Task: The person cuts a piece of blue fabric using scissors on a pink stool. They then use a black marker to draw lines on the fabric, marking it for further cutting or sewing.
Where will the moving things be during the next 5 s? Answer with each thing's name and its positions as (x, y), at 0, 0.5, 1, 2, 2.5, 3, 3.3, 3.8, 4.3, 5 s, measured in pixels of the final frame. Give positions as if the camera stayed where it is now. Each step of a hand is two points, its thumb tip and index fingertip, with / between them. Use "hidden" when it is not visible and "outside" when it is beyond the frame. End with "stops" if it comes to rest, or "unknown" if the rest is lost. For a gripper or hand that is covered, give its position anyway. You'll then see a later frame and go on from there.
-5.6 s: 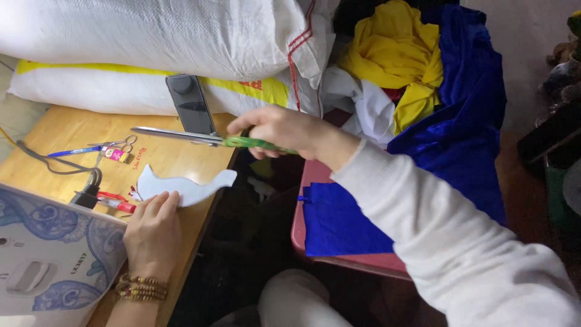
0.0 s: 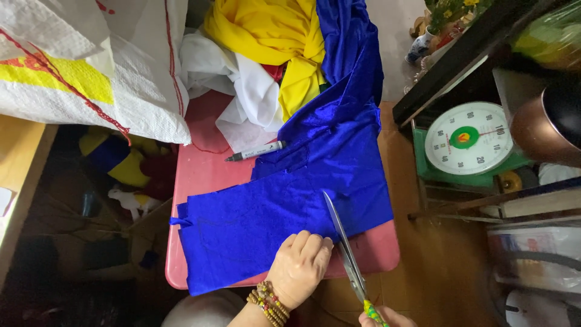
large scissors with green-yellow handles: hidden (356, 269) (353, 267) (346, 249) (348, 246) (369, 244) (399, 198) (361, 145) (361, 146) (339, 155)
large blue satin fabric: (322, 173) (325, 166) (324, 165) (335, 107) stops
left hand: (326, 244)/(329, 242) (325, 243)/(326, 246) (325, 241)/(324, 250) (295, 226)/(271, 190) (293, 229)/(260, 195) (318, 257)/(302, 219) (309, 241)/(309, 245) (310, 235)/(309, 237) (310, 236)/(309, 238) (310, 239)/(309, 240)

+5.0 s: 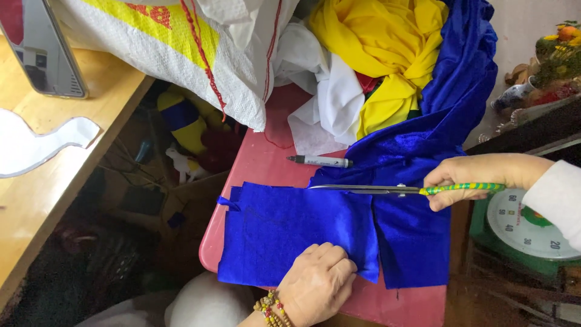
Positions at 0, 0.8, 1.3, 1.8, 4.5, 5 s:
large scissors with green-yellow handles: (405, 190) (367, 188) (343, 185) (332, 188) hidden hidden
rectangular blue fabric piece: (295, 229) (294, 232) (295, 231) (294, 233) (305, 239) (304, 244)
left hand: (354, 273)/(352, 273) (354, 275)/(348, 276) (352, 277)/(343, 278) (351, 280)/(341, 281) (228, 279)/(224, 279) (230, 282)/(228, 283)
right hand: (431, 211)/(442, 208) (389, 208)/(406, 204) (365, 204)/(383, 198) (352, 206)/(372, 199) unknown

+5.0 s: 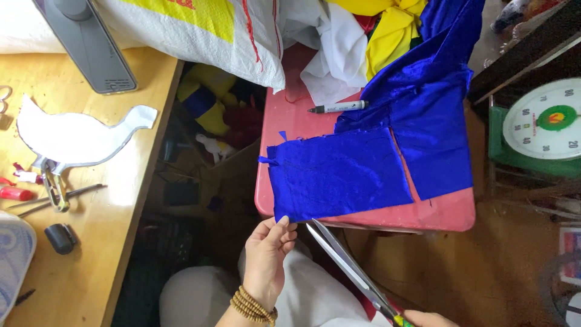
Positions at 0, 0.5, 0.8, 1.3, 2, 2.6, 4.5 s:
large scissors with green-yellow handles: hidden (360, 301) (378, 299) (385, 276) (372, 252) (374, 250) (314, 259)
left hand: (285, 218)/(283, 221) (286, 219)/(285, 227) (293, 216)/(288, 227) (291, 215)/(289, 222) (288, 210)/(290, 218) (288, 212)/(291, 219) (280, 222)/(282, 234)

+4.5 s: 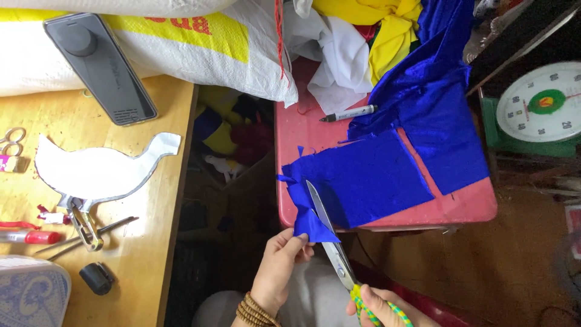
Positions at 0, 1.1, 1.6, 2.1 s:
left hand: (305, 235)/(309, 246) (312, 239)/(317, 254) (309, 235)/(307, 251) (307, 236)/(303, 256)
right hand: (366, 287)/(351, 316) (355, 290)/(350, 308) (347, 291)/(348, 313) unknown

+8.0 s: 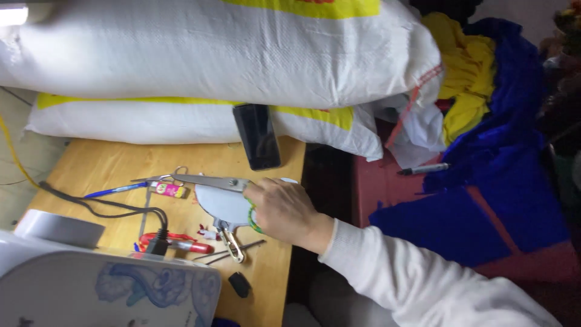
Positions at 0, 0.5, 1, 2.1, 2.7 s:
black marker: (424, 169) (424, 169) (423, 166) (528, 288) (540, 249)
right hand: (261, 208)/(249, 198) (349, 199)/(347, 198) (433, 172)/(434, 162) (539, 283)/(532, 305) (555, 253)/(529, 246)

